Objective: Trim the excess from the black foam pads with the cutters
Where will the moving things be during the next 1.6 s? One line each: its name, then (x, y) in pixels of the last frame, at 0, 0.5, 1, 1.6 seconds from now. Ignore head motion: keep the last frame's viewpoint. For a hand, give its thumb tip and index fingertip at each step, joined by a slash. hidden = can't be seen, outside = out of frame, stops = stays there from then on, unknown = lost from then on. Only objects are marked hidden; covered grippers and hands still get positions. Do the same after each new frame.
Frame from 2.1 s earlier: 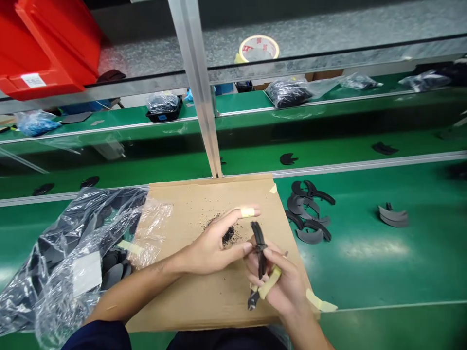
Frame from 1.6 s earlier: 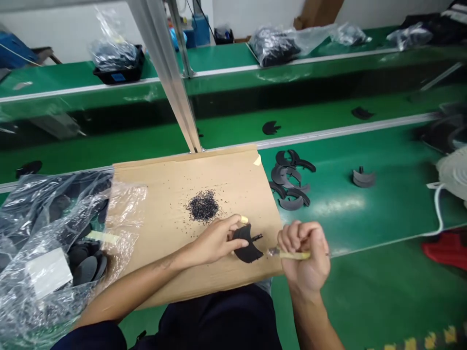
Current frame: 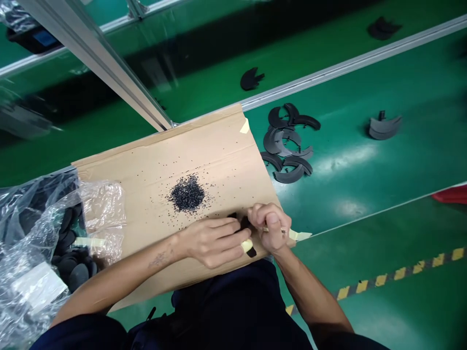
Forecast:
yellow-handled cutters: (267, 230) (256, 236) (249, 233) (255, 232)
black crescent foam pad: (244, 233) (238, 225) (237, 225) (241, 228)
left hand: (238, 243)/(237, 242) (230, 235)/(227, 234) (226, 233)/(232, 233) (236, 220)/(235, 209)
right hand: (271, 213)/(260, 225) (272, 215)/(259, 227) (256, 219)/(247, 228) (265, 218)/(254, 228)

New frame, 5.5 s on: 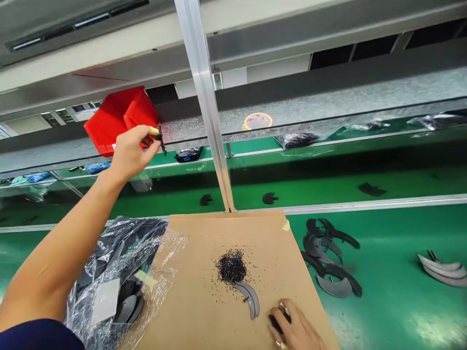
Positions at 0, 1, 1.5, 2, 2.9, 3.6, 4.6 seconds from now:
yellow-handled cutters: hidden (301, 314) (344, 296) (317, 288) (313, 337) (304, 335) (305, 330)
black crescent foam pad: hidden (289, 308) (332, 279) hidden hidden hidden hidden
black crescent foam pad with stem: hidden (183, 289) (183, 289) (189, 286) (275, 320) (276, 312) (280, 325)
left hand: (162, 139)/(157, 134) (247, 299)/(249, 307) (275, 258)/(276, 259) (187, 290)/(187, 293) (269, 321)/(267, 319) (263, 310)/(270, 303) (264, 337)/(274, 342)

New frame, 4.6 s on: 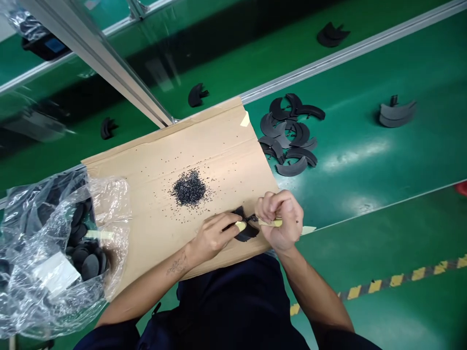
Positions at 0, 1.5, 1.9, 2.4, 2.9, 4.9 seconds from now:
yellow-handled cutters: (270, 223) (258, 228) (255, 237) (254, 223) (262, 239) hidden
black crescent foam pad with stem: (244, 226) (231, 227) (229, 223) (227, 225) (238, 246) hidden
left hand: (235, 227)/(245, 226) (230, 237)/(238, 231) (241, 242)/(240, 232) (238, 239)/(235, 235) (231, 238)/(230, 243) unknown
right hand: (287, 196)/(271, 212) (256, 211)/(248, 223) (242, 220)/(238, 230) (257, 198)/(251, 215) (273, 229)/(259, 238) unknown

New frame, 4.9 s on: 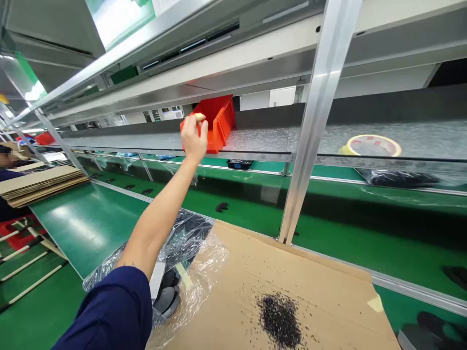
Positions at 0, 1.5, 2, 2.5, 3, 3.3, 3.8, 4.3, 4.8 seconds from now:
black crescent foam pad with stem: (222, 207) hidden (274, 316) (271, 328) (283, 347) outside outside (274, 347) (274, 343)
black oval foam pad: hidden hidden hidden hidden hidden hidden hidden (163, 279) (197, 283)

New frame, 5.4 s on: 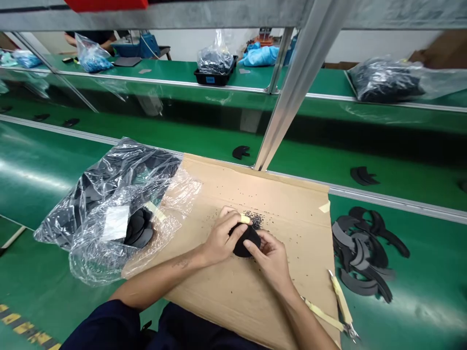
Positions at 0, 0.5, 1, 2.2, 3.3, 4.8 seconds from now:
yellow-handled cutters: (341, 317) (341, 317) (341, 317) (341, 317) (341, 317) (318, 305)
black oval foam pad: (244, 236) (248, 237) (246, 245) (246, 251) (248, 248) (239, 247)
left hand: (245, 223)/(251, 224) (248, 229)/(249, 218) (253, 248)/(256, 233) (252, 249)/(257, 239) (254, 251)/(259, 234) (245, 249)/(250, 242)
right hand: (243, 238)/(246, 239) (250, 237)/(250, 239) (252, 245)/(248, 242) (252, 249)/(245, 246) (253, 248)/(247, 246) (345, 319)/(330, 286)

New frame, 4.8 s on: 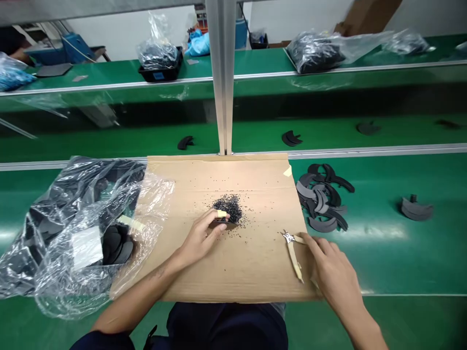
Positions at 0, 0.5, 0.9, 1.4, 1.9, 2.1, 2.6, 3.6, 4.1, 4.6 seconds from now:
yellow-handled cutters: (297, 249) (295, 237) (234, 212) (232, 206) (235, 205) (235, 206) (237, 216) (241, 208) (237, 206) (236, 206)
black crescent foam pad with stem: (219, 222) (225, 224) (215, 216) (216, 217) (214, 214) (216, 219) (216, 213) (221, 211) (223, 219) (224, 221)
black oval foam pad: (218, 224) (224, 226) (214, 218) (215, 218) (213, 216) (216, 220) (215, 213) (221, 213) (222, 220) (223, 223)
left hand: (224, 223)/(228, 216) (229, 224)/(229, 217) (219, 218)/(221, 212) (221, 220)/(222, 212) (220, 219)/(222, 208) (221, 221)/(226, 210) (215, 210)/(212, 206) (219, 214)/(221, 205) (220, 218)/(224, 210) (219, 219)/(225, 210)
right hand: (315, 250)/(301, 230) (292, 241)/(292, 226) (236, 216)/(231, 205) (234, 217)/(231, 206) (236, 211)/(236, 205) (235, 210)/(235, 204) (235, 227)/(229, 219) (243, 223)/(235, 207) (239, 218)/(234, 202) (239, 218)/(233, 205)

